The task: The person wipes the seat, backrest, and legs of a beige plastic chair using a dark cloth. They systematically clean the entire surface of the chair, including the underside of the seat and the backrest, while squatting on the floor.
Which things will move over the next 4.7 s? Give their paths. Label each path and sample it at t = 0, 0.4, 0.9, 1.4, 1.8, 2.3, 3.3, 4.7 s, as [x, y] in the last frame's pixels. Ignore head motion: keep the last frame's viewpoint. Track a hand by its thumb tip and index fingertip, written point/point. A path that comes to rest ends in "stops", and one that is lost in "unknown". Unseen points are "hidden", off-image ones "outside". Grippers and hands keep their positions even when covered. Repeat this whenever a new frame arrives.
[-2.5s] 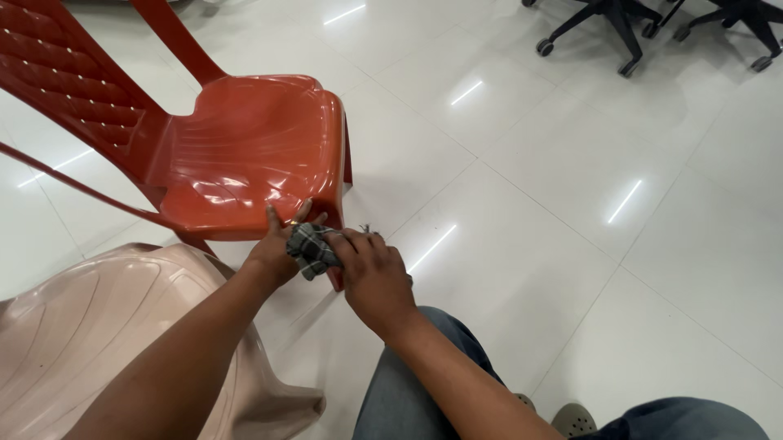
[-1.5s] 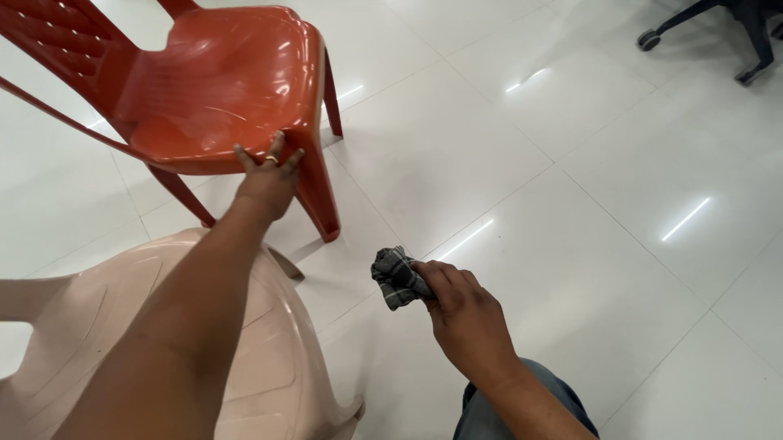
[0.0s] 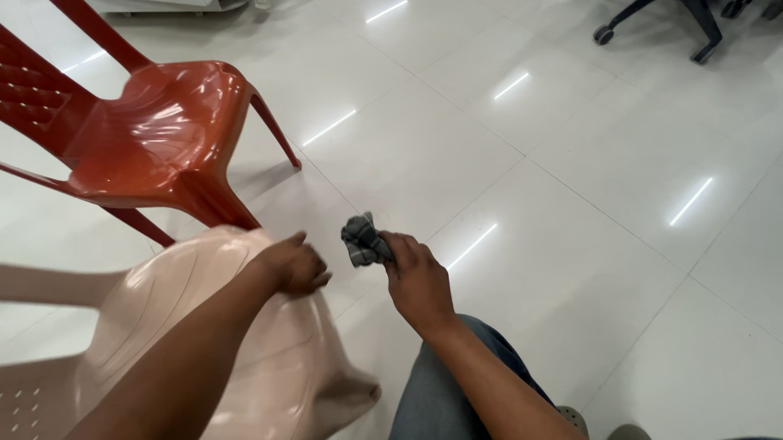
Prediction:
beige plastic chair: [165, 318] [285, 254] [321, 264] [326, 269] [402, 220] [557, 223] [573, 217] [556, 238]
dark plaid cloth: [363, 241] [413, 243] [422, 256] [406, 261] [452, 240] [609, 267] [547, 276] [563, 274]
left hand: [327, 277]/[306, 283] [414, 202]/[402, 194] [400, 265]/[395, 219] [393, 340]/[372, 287] [448, 299]/[434, 251] [567, 343]/[562, 286] [466, 315]/[489, 256] [444, 317]/[440, 244]
right hand: [387, 261]/[384, 233] [436, 265]/[430, 237] [444, 276]/[439, 244] [429, 284]/[416, 249] [458, 263]/[445, 233] [602, 293]/[610, 260] [547, 299]/[536, 268] [553, 290]/[559, 260]

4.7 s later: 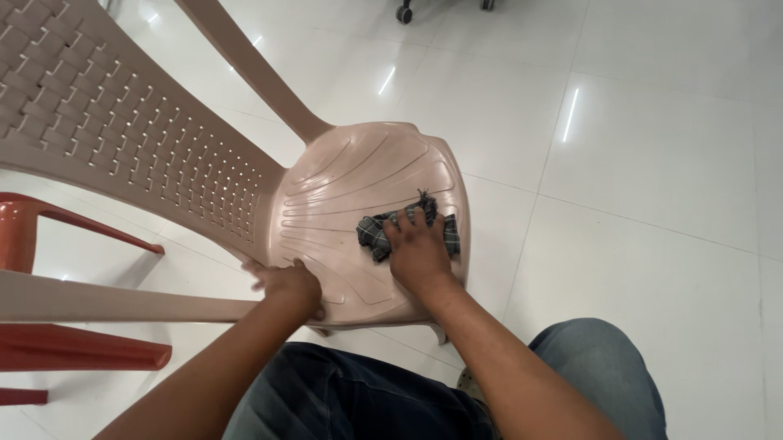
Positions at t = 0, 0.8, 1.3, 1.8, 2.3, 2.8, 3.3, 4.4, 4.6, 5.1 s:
beige plastic chair: [324, 214] [324, 212] [338, 212] [332, 215] [339, 206] [341, 214] [356, 185] [339, 213] [352, 210] [353, 220]
dark plaid cloth: [398, 232] [398, 239] [406, 237] [388, 196] [376, 242] [390, 163] [310, 209] [381, 154] [337, 199] [328, 177]
left hand: [320, 322]/[294, 259] [305, 303]/[293, 272] [320, 314]/[321, 241] [321, 312]/[325, 237] [319, 305]/[323, 235] [323, 315]/[326, 239] [324, 314]/[328, 270] [325, 313]/[329, 237] [324, 317]/[331, 240] [333, 298]/[334, 238]
right hand: [396, 251]/[390, 222] [398, 257]/[395, 232] [395, 269]/[387, 230] [375, 220]/[375, 184] [370, 274]/[360, 238] [380, 188]/[375, 151] [315, 236]/[295, 206] [370, 177]/[371, 143] [340, 222]/[326, 189] [312, 205]/[314, 166]

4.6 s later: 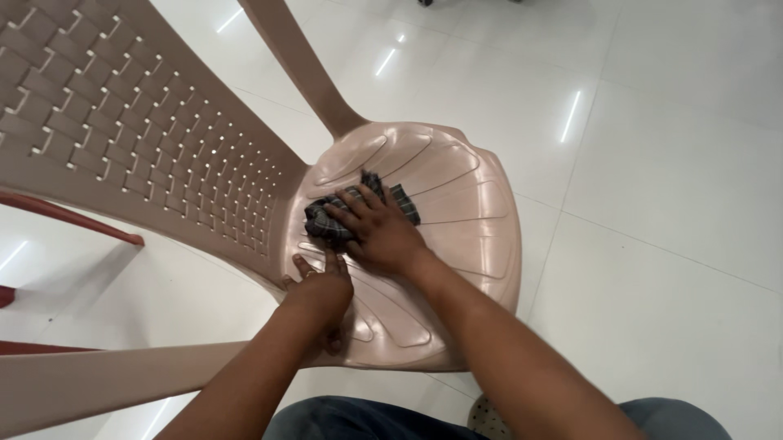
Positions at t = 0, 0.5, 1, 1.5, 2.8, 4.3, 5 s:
beige plastic chair: [367, 226] [364, 235] [355, 231] [351, 225] [350, 223] [352, 221] [353, 214]
dark plaid cloth: [349, 210] [341, 183] [420, 185] [389, 274] [432, 271] [377, 315] [379, 310]
left hand: [326, 352]/[338, 257] [335, 324]/[341, 253] [319, 341]/[337, 256] [318, 339]/[331, 252] [316, 337]/[329, 250] [311, 319]/[332, 247] [317, 337]/[326, 246]
right hand: [350, 237]/[338, 197] [320, 214]/[326, 168] [398, 213]/[405, 173] [376, 311]/[370, 266] [422, 308]/[409, 263] [367, 355]/[363, 308] [360, 355]/[359, 302]

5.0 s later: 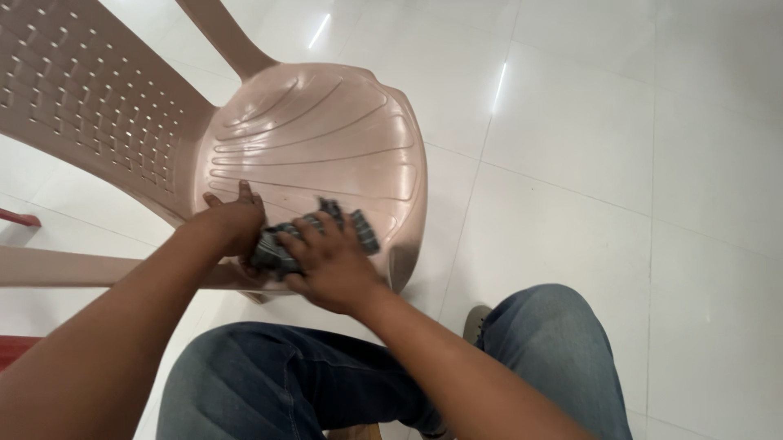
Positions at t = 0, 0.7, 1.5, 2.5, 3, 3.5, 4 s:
dark plaid cloth: [303, 238] [344, 199] [344, 195] [310, 165] [318, 129] [356, 162] [390, 141]
left hand: [250, 278]/[251, 194] [254, 280]/[256, 192] [291, 213]/[263, 188] [294, 213]/[269, 189] stops
right hand: [289, 280]/[284, 233] [329, 235]/[324, 192] [329, 229]/[327, 187] [314, 194]/[298, 157] [299, 167]/[296, 126] [353, 198]/[334, 158] [374, 175]/[375, 131]

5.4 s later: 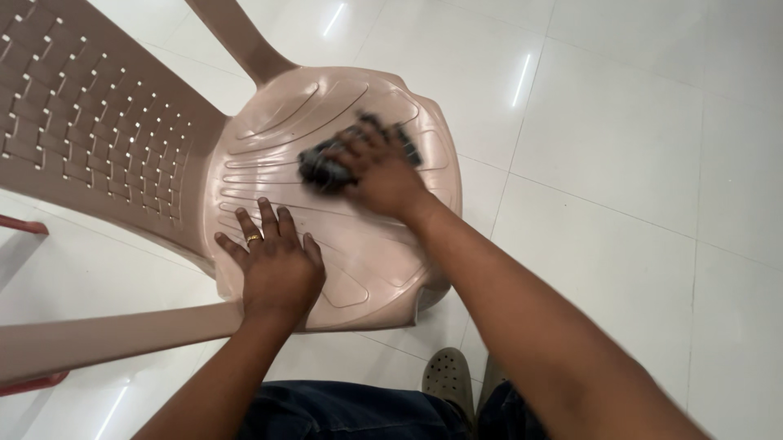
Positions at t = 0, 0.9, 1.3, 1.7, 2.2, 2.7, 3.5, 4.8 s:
beige plastic chair: [281, 183] [277, 174] [275, 186] [252, 205] [227, 218] [237, 211] [231, 212] [225, 214]
dark plaid cloth: [345, 155] [353, 239] [351, 244] [369, 226] [343, 233] [147, 245] [198, 282] [136, 263]
left hand: [308, 239]/[278, 209] [291, 233]/[265, 205] [265, 263]/[252, 239] [181, 372]/[164, 317] [34, 330]/[43, 313] [56, 318]/[57, 299] [45, 312]/[56, 278] outside
right hand: [346, 196]/[329, 150] [341, 280]/[333, 236] [341, 281]/[335, 238] [358, 260]/[356, 218] [336, 265]/[334, 226] [142, 285]/[134, 267] [190, 311]/[194, 287] [143, 307]/[150, 272]

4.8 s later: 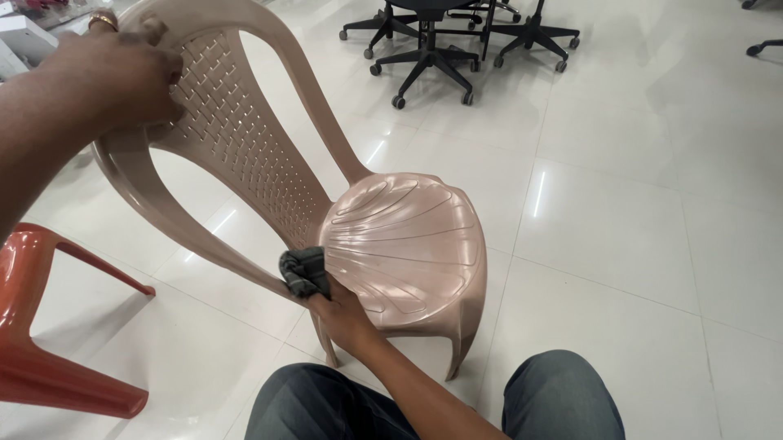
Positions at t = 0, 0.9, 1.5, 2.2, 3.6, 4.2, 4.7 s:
beige plastic chair: [355, 244] [358, 234] [358, 232] [369, 238] [376, 239] stops
dark plaid cloth: [305, 271] [293, 267] [347, 278] [228, 143] [324, 238] [283, 211] [258, 169]
left hand: [171, 110]/[171, 78] [213, 134]/[208, 118] [259, 141]/[256, 128] [252, 113]/[264, 119] [267, 124]/[259, 119] [268, 127]/[258, 120] [261, 128]/[251, 124]
right hand: [309, 295]/[306, 281] [305, 268]/[305, 282] [362, 268]/[343, 266] [235, 168]/[241, 135] [324, 256]/[326, 238] [290, 234]/[279, 218] [266, 197]/[263, 167]

